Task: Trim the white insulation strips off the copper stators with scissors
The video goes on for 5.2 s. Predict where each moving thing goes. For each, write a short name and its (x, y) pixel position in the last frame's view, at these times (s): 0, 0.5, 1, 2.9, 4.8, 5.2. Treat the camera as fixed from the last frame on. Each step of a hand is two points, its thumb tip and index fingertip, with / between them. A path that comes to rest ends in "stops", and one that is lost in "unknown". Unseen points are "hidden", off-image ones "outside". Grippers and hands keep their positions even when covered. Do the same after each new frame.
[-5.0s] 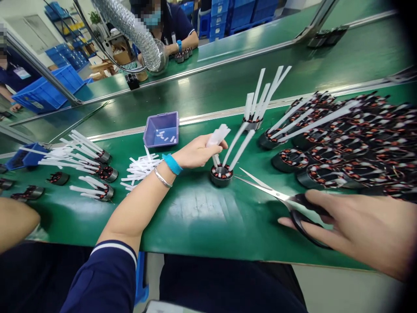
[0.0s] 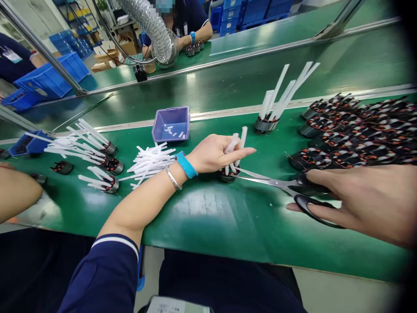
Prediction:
black-handled scissors: (287, 187) (273, 179) (290, 187) hidden (333, 204) (336, 200)
copper stator 2: (228, 173) (224, 175) (225, 171) (272, 163) (306, 148) (306, 148)
copper stator 3: (265, 125) (265, 125) (265, 125) (265, 125) (231, 170) (221, 160)
left hand: (257, 149)/(232, 159) (261, 144)/(229, 155) (245, 154)/(225, 141) (291, 186)/(277, 146) (242, 183)/(234, 167) (240, 167)/(227, 163)
right hand: (292, 195)/(311, 185) (284, 184)/(299, 185) (289, 200)/(317, 198) unknown

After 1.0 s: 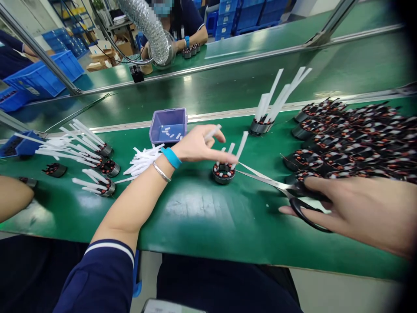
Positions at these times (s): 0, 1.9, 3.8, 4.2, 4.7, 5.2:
black-handled scissors: (285, 189) hidden (327, 205) (330, 202) (334, 209) (270, 186)
copper stator 2: (223, 173) (268, 165) (299, 150) stops
copper stator 3: (261, 127) (261, 127) (228, 172) (219, 162) (217, 164) (228, 171)
left hand: (243, 157)/(223, 144) (287, 188)/(272, 149) (239, 185)/(232, 169) (237, 169)/(225, 165) (235, 174)/(226, 159) (248, 166)/(220, 160)

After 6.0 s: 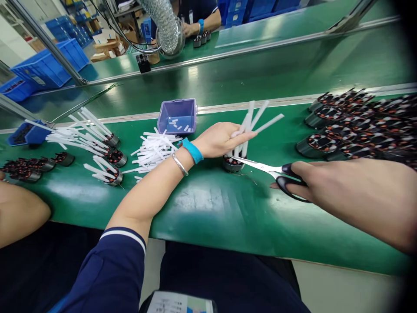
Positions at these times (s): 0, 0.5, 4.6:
black-handled scissors: (277, 173) (282, 170) (288, 200)
copper stator 3: (233, 162) (237, 160) (316, 123)
left hand: (262, 133)/(236, 148) (260, 151)/(241, 144) (292, 183)/(252, 176)
right hand: (283, 185)/(308, 188) (282, 182)/(307, 178) (297, 211)/(317, 212)

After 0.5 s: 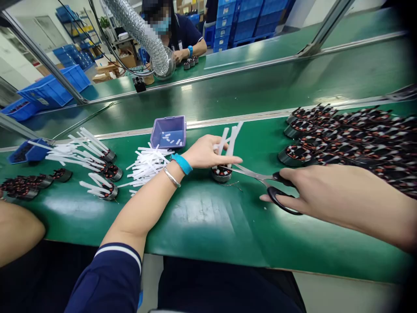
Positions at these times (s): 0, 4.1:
black-handled scissors: (266, 180) (275, 209)
copper stator 3: (222, 172) (290, 137)
left hand: (241, 163)/(226, 157) (270, 192)/(237, 187)
right hand: (266, 192)/(288, 187) (283, 219)/(301, 220)

